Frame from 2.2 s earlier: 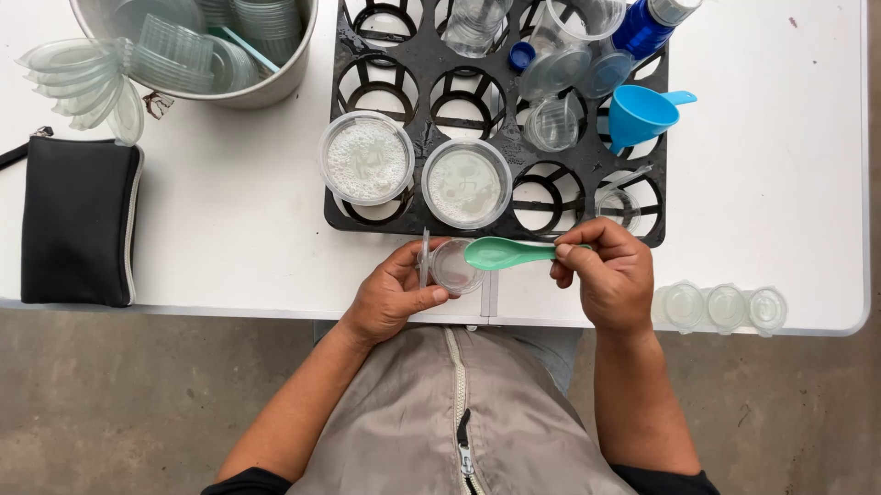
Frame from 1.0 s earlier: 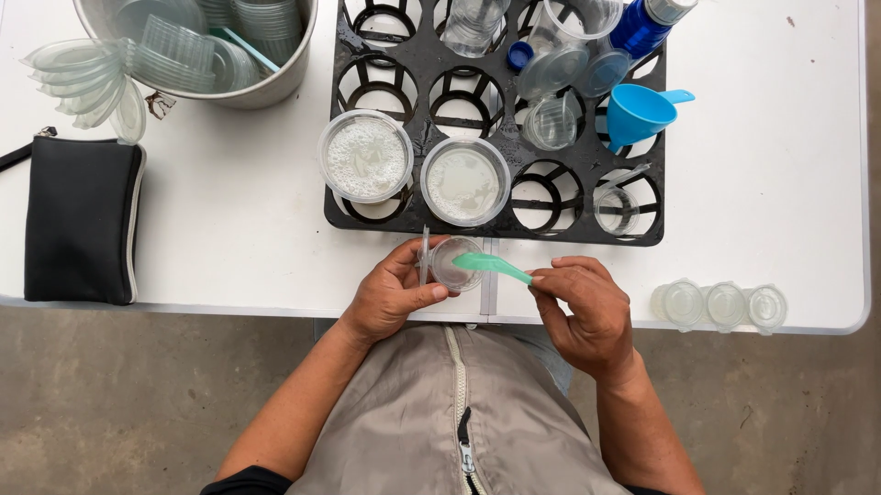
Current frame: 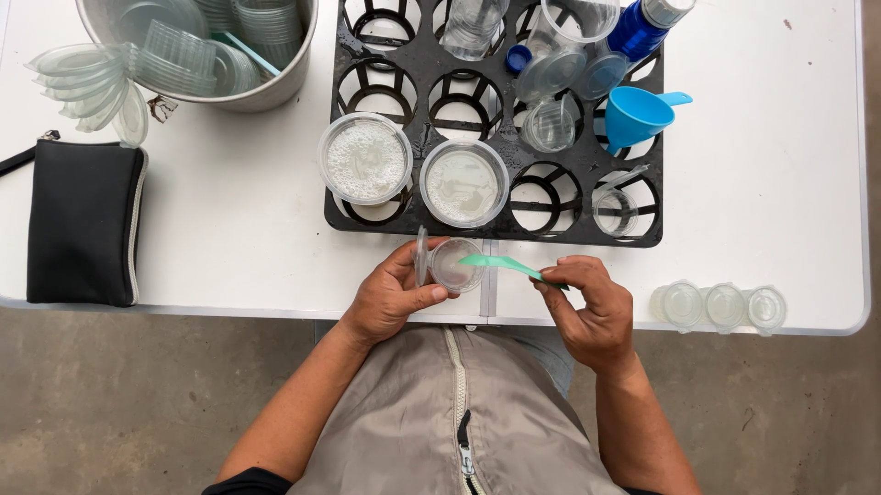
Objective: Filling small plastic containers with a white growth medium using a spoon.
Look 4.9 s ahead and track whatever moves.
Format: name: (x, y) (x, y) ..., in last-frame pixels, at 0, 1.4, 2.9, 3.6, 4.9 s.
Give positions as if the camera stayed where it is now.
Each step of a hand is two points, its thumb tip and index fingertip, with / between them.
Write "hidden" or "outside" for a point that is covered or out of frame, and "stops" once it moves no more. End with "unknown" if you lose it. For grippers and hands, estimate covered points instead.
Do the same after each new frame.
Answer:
green plastic spoon: (508, 264) (524, 222) (509, 209) (508, 257) (497, 268)
right hand: (539, 285)/(545, 280) (565, 231)/(569, 224) (555, 202)/(554, 199) (548, 253)/(548, 248) (529, 290)/(527, 289)

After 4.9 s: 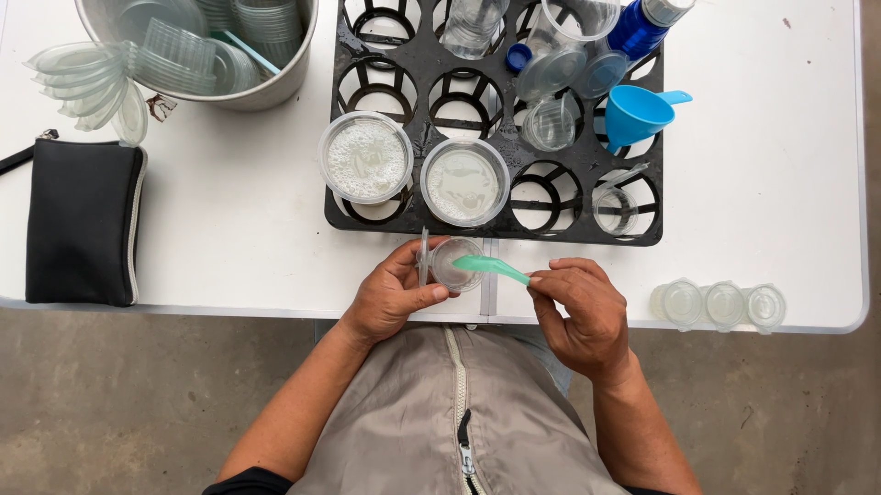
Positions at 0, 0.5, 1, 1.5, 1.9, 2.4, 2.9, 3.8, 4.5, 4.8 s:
green plastic spoon: (498, 267) (504, 275) (502, 272) (505, 270) (502, 267) (496, 266) (473, 274) (489, 266) (471, 273) (486, 272)
right hand: (530, 288)/(528, 287) (540, 297)/(540, 296) (539, 293)/(537, 294) (540, 293)/(541, 294) (538, 288)/(537, 288) (529, 286)/(526, 287) (501, 291)/(492, 291) (515, 283)/(503, 283) (491, 286)/(484, 290) (504, 283)/(496, 285)

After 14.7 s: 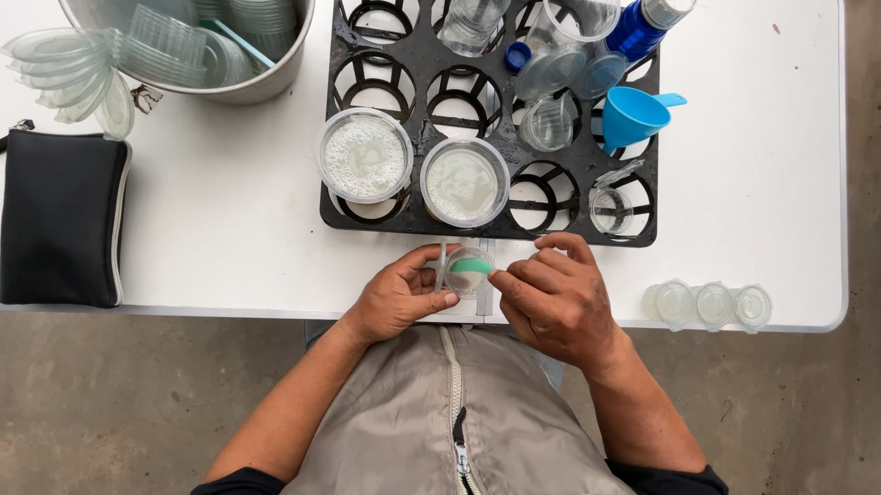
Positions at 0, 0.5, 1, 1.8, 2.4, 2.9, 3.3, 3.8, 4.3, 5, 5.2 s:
green plastic spoon: (478, 265) (478, 277) (486, 280) (481, 275) (517, 271) (526, 272) (528, 269) (545, 172) (509, 148) stops
right hand: (503, 276)/(495, 284) (501, 289)/(492, 296) (510, 290)/(499, 296) (512, 286)/(499, 290) (555, 289)/(546, 288) (565, 292)/(559, 287) (565, 288)/(560, 279) (579, 196)/(572, 181) (537, 188)/(517, 172) (542, 237)/(522, 223) (498, 283)/(470, 259)

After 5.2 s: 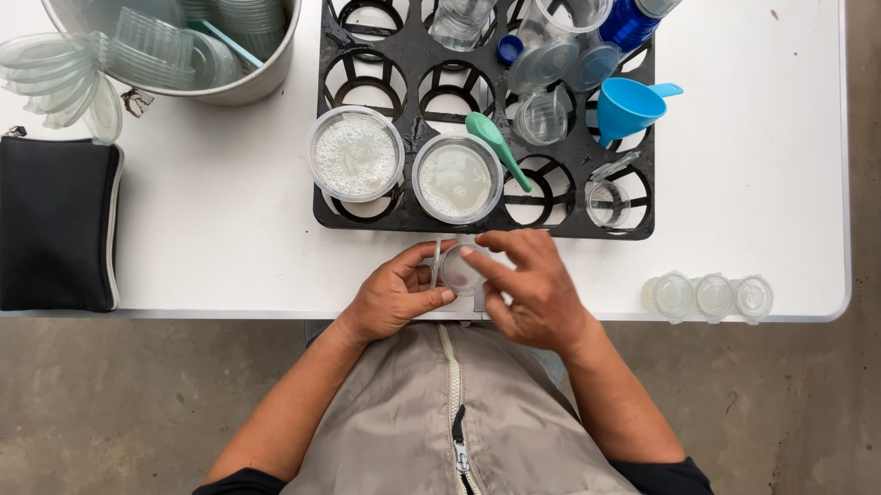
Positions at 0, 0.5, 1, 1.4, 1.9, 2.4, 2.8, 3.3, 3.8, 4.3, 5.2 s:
small clear cup with hinged lid: (461, 267) (461, 266) (461, 268) (460, 268) (459, 267) (463, 268) (461, 268) (466, 272) (484, 274) stops
right hand: (492, 281)/(463, 257) (482, 282)/(459, 247) (507, 301)/(487, 269) (477, 326)/(459, 296) (466, 313)/(443, 279) (498, 290)/(483, 256) (471, 313)/(453, 271) (465, 300)/(481, 247) (488, 299)/(500, 248) (488, 303)/(502, 248) (481, 298)/(499, 240)

